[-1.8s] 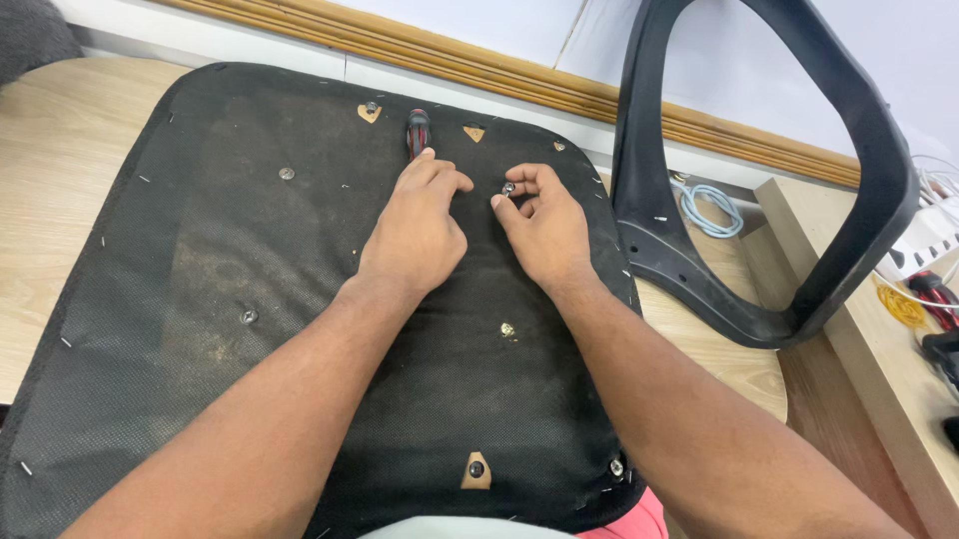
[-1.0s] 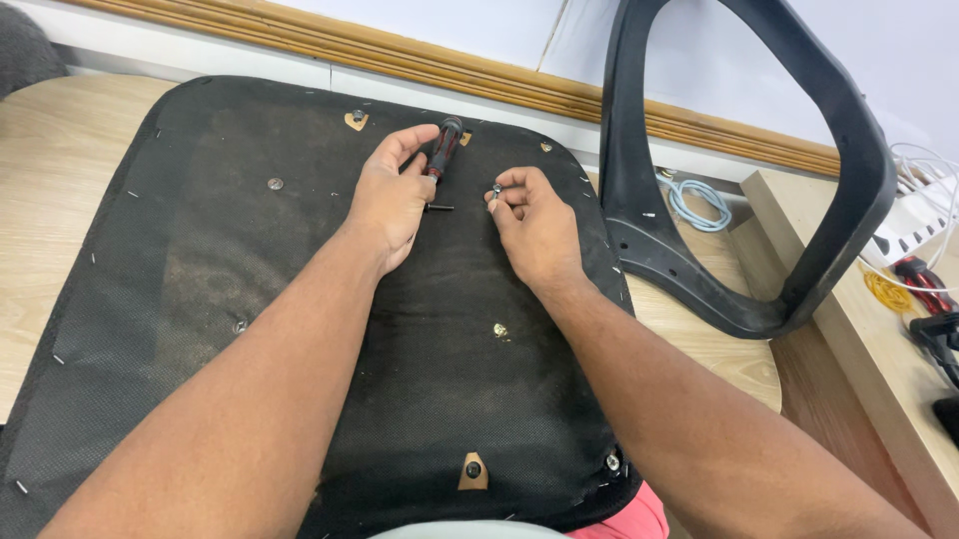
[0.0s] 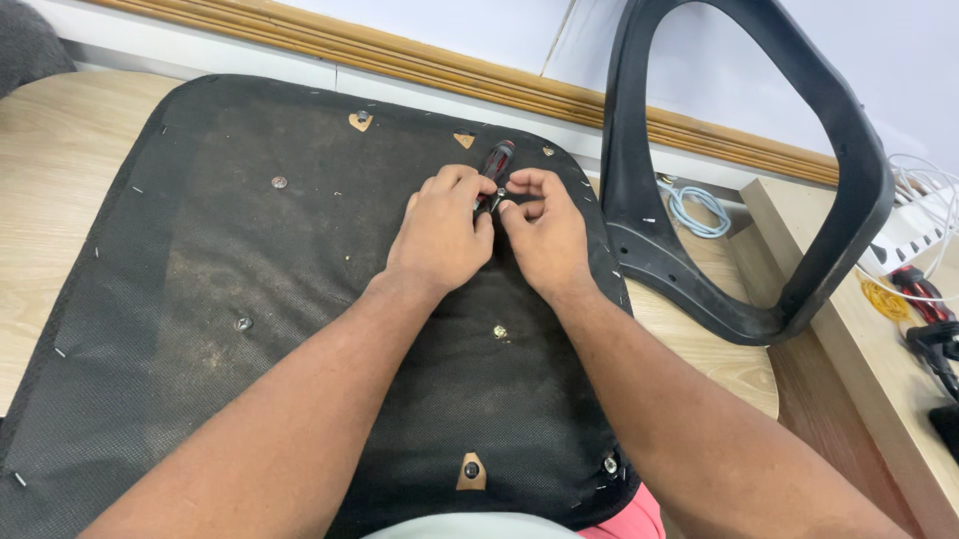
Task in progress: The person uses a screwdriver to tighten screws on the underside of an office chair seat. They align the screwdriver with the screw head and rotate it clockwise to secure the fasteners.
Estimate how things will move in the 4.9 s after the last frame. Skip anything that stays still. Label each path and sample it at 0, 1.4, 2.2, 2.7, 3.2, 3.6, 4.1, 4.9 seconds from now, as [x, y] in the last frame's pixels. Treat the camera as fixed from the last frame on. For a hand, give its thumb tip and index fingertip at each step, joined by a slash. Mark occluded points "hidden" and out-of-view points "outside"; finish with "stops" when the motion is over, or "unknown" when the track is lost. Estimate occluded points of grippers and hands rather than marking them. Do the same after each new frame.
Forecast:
long black bolt: [482, 208] hidden hidden hidden hidden hidden [466, 262] [466, 262]
left hand: [479, 220]/[487, 192] [469, 210]/[465, 183] [462, 214]/[459, 184] [459, 220]/[462, 212] [458, 218]/[464, 213] [459, 220]/[463, 215] [477, 212]/[471, 212] [461, 221]/[461, 220]

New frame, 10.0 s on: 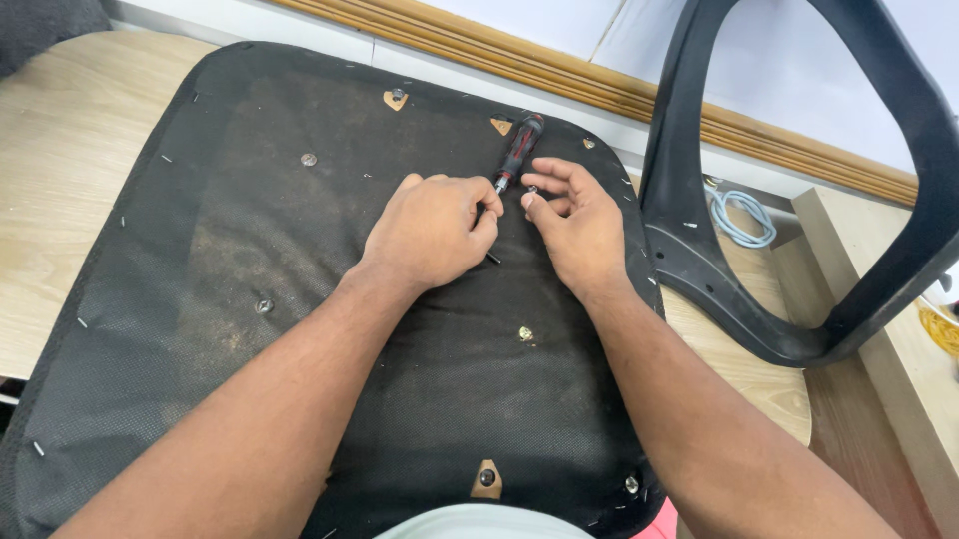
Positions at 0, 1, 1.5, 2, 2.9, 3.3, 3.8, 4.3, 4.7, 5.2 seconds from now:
right hand: [521, 195]/[533, 158] [526, 192]/[538, 158] [521, 198]/[539, 173] [525, 203]/[530, 171] [523, 204]/[543, 187] [524, 197]/[534, 176] [527, 195]/[538, 180] [523, 197]/[531, 181] [523, 196]/[534, 170] [525, 199]/[536, 183]

